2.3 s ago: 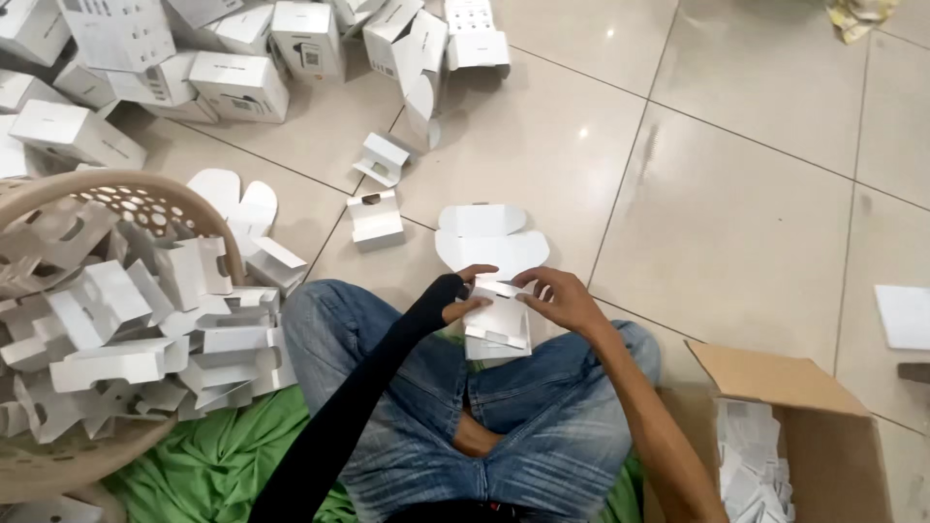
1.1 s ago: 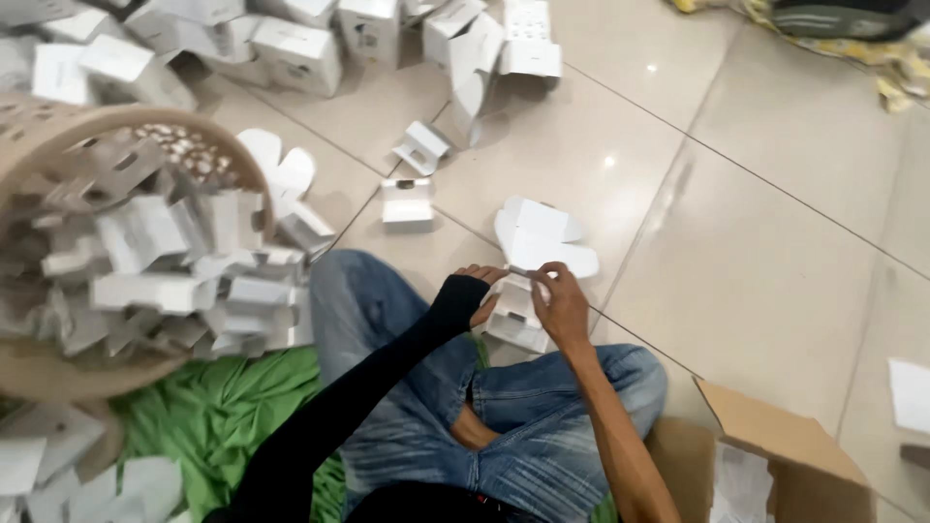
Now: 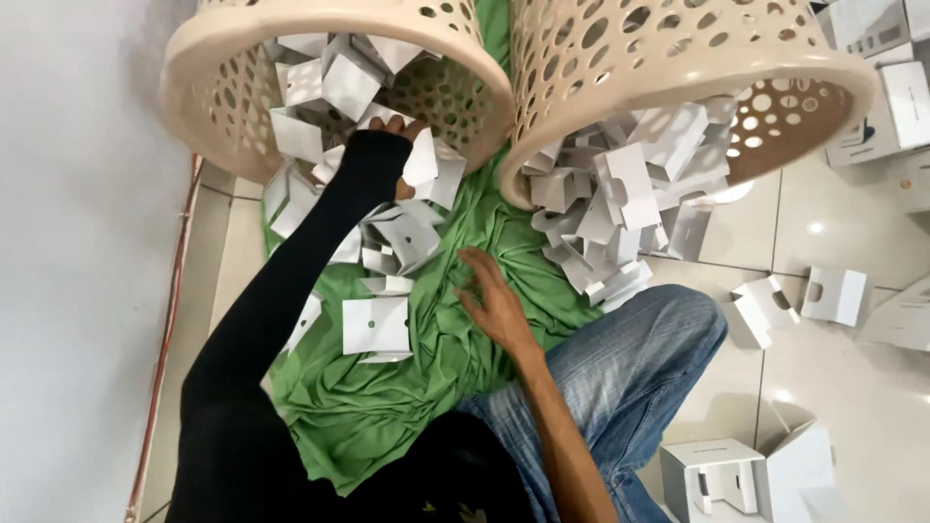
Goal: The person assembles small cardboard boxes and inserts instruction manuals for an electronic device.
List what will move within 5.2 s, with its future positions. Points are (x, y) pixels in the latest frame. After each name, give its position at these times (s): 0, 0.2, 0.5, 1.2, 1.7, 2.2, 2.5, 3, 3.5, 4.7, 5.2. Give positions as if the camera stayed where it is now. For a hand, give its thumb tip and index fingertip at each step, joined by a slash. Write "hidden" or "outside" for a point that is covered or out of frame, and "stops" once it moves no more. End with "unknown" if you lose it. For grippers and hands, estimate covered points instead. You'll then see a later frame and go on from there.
white product box with lid: (719, 482) (719, 482) (719, 482) (719, 482) (719, 482) (719, 482) (719, 482) (727, 495) (715, 496) outside outside
white cardboard tray insert: (414, 153) (451, 150) (538, 301) outside outside outside outside (764, 521) (753, 519) hidden hidden
left hand: (410, 186)/(418, 117) (457, 194)/(427, 119) (520, 256)/(516, 266) outside outside outside outside (739, 487)/(765, 451) (731, 493)/(772, 467) outside (789, 501)/(751, 466)
right hand: (455, 298)/(453, 254) (460, 293)/(494, 233) (541, 337)/(639, 307) outside outside outside outside outside outside outside outside

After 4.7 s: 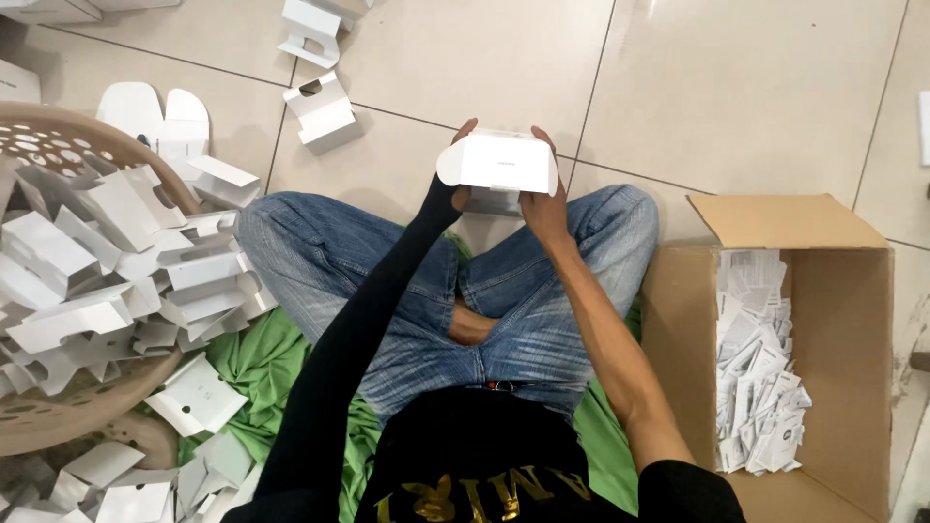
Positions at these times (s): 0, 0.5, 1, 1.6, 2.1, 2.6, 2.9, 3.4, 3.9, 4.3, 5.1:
white product box with lid: (497, 171) (502, 191) (486, 172) (485, 174) (478, 108) (514, 128) (550, 77) outside outside stops
white product box with lid: hidden hidden hidden hidden outside outside outside outside outside outside (294, 49)
left hand: (483, 166)/(470, 122) (440, 156)/(444, 159) (469, 206)/(437, 169) (459, 219)/(443, 182) (466, 122)/(432, 77) (466, 171)/(479, 110) (516, 168)/(526, 115) (457, 202)/(452, 134) (342, 70)/outside (334, 40)/outside (290, 75)/(154, 42)
right hand: (528, 181)/(531, 133) (591, 151)/(587, 134) (515, 203)/(528, 171) (507, 220)/(519, 183) (501, 118)/(527, 74) (526, 179)/(531, 138) (511, 193)/(519, 161) (501, 178)/(503, 142) (347, 116)/(335, 74) outside (446, 12)/outside

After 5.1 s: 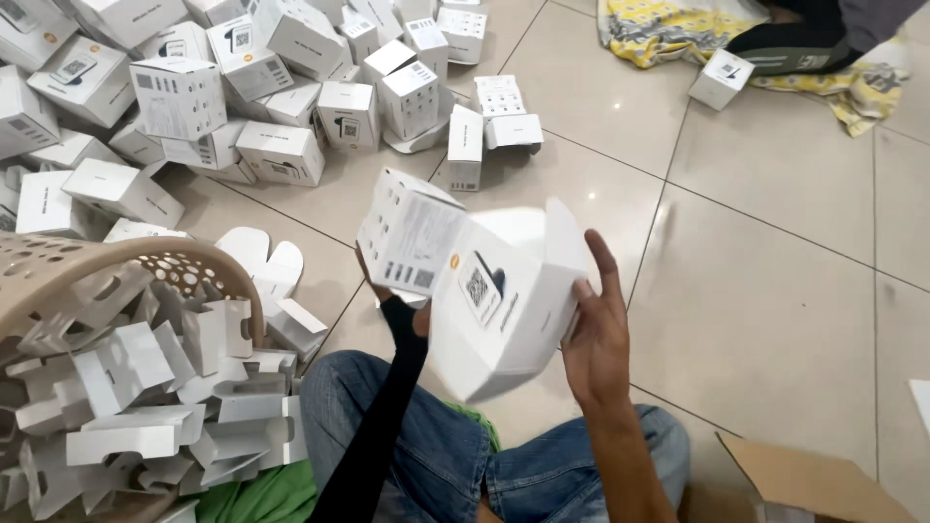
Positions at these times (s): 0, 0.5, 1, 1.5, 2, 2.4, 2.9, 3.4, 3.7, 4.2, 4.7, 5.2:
white product box with lid: (458, 276) (542, 375) (558, 388) (552, 375) stops
instruction manual with QR code: hidden hidden hidden outside outside outside outside (744, 493) (724, 481) outside outside outside
left hand: (440, 286)/(361, 252) (516, 380)/(504, 348) (570, 417)/(565, 375) outside/(847, 510) outside outside outside (708, 479)/(709, 481) (688, 467)/(690, 469) outside (755, 521)/outside outside
right hand: (582, 284)/(590, 236) (623, 327)/(651, 289) (677, 498)/(684, 464) outside outside outside outside outside outside outside outside outside

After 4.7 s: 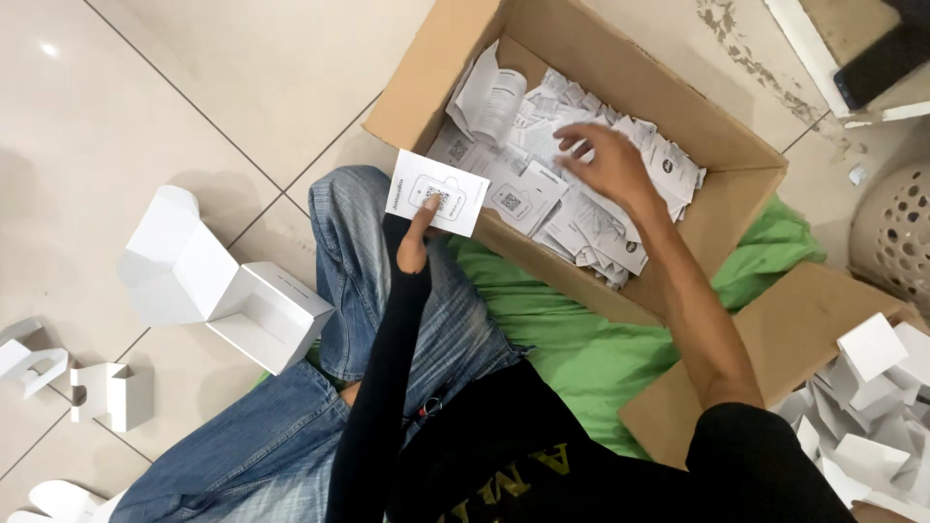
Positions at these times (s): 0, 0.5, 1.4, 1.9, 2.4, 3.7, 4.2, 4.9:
white product box with lid: (264, 312) (264, 312) (264, 312) (264, 312) (264, 312) (298, 306) (304, 317) (304, 317)
instruction manual with QR code: (437, 193) (495, 238) (300, 326) (275, 363) (275, 363) hidden hidden hidden
white instruction leaflet: (523, 196) (516, 195) (317, 297) hidden hidden hidden hidden hidden
folded white slotted insert: (106, 395) (106, 395) (106, 395) (106, 395) (119, 411) (285, 318) (297, 355) (297, 355)
left hand: (432, 202)/(446, 199) (496, 228)/(494, 190) (312, 325)/(289, 310) (166, 406)/(132, 404) (98, 469)/(60, 480) (259, 306)/(249, 303) outside outside
right hand: (558, 151)/(558, 128) (524, 169)/(517, 167) (303, 299)/(284, 286) (144, 406)/(113, 409) (121, 480)/(88, 477) (260, 318)/(244, 320) outside outside

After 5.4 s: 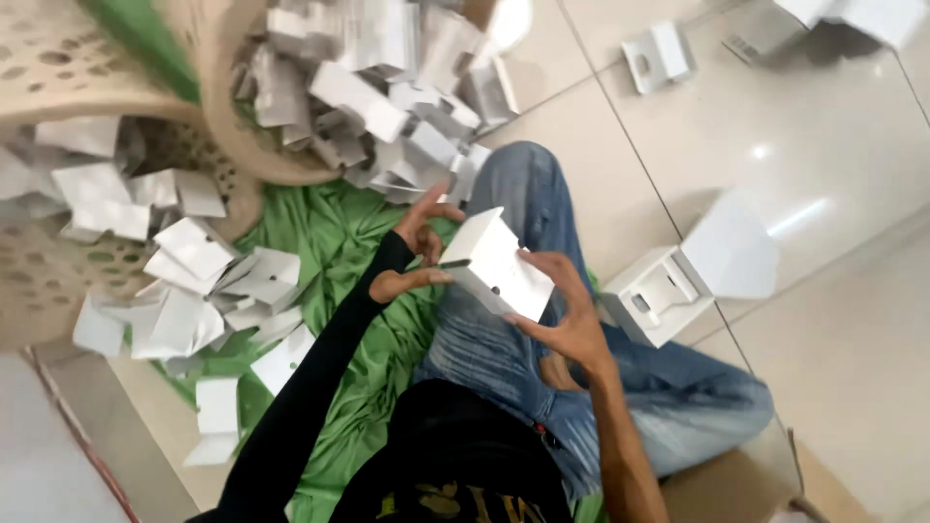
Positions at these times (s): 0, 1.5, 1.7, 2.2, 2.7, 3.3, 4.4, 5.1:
white product box with lid: (661, 293) (661, 293) (661, 293) (663, 285) (646, 274) (684, 275) (658, 267) (734, 237)
white cardboard tray insert: (497, 264) (678, 292) (668, 293) (676, 280) (649, 277) hidden hidden hidden
left hand: (448, 275)/(443, 188) (656, 294)/(695, 252) (642, 289)/(690, 252) (655, 293)/(707, 238) (706, 206)/(680, 210) (694, 279)/(725, 231) (672, 269)/(700, 222) (740, 255)/(765, 189)
right hand: (509, 320)/(522, 254) (700, 338)/(737, 303) (684, 337)/(722, 302) (669, 309)/(755, 274) (751, 281)/(773, 295) (724, 298)/(771, 280) (686, 311)/(768, 285) (779, 284)/(863, 277)

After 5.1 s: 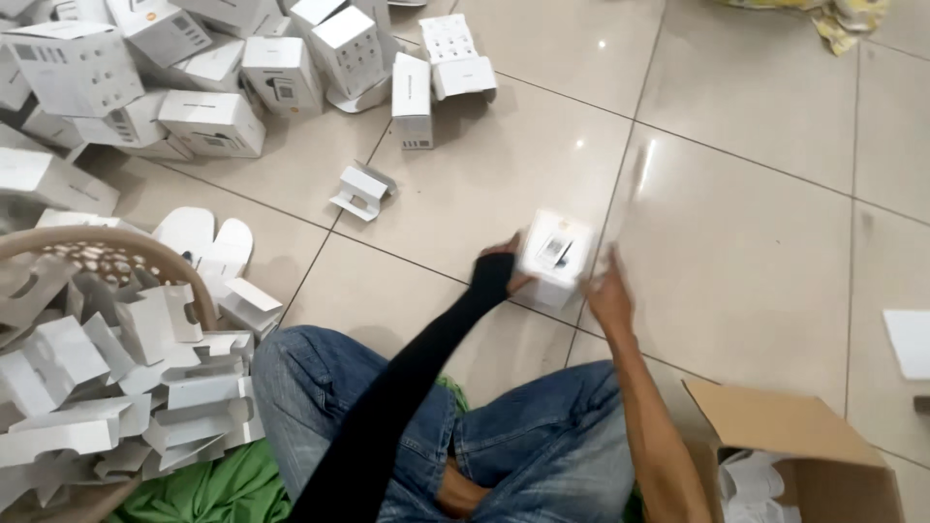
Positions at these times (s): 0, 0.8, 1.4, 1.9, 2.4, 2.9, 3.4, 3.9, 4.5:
white product box with lid: (555, 257) (690, 23) (690, 23) (690, 23) hidden hidden hidden hidden hidden
white product box with lid: (413, 100) (429, 73) (488, 341) (501, 355) (510, 340) (506, 343) (509, 337) (514, 326) (520, 330)
left hand: (538, 279)/(516, 227) (445, 107)/(410, 76) (502, 307)/(505, 266) (484, 405)/(481, 368) (490, 380)/(492, 340) (489, 366)/(479, 342) (497, 401)/(508, 351) (509, 343)/(506, 333) (510, 386)/(526, 362)
right hand: (575, 282)/(613, 242) (450, 219)/(464, 188) (500, 332)/(514, 303) (514, 388)/(538, 347) (522, 397)/(541, 352) (540, 367)/(540, 364) (552, 391)/(543, 383) (514, 408)/(518, 371) (599, 366)/(591, 359)

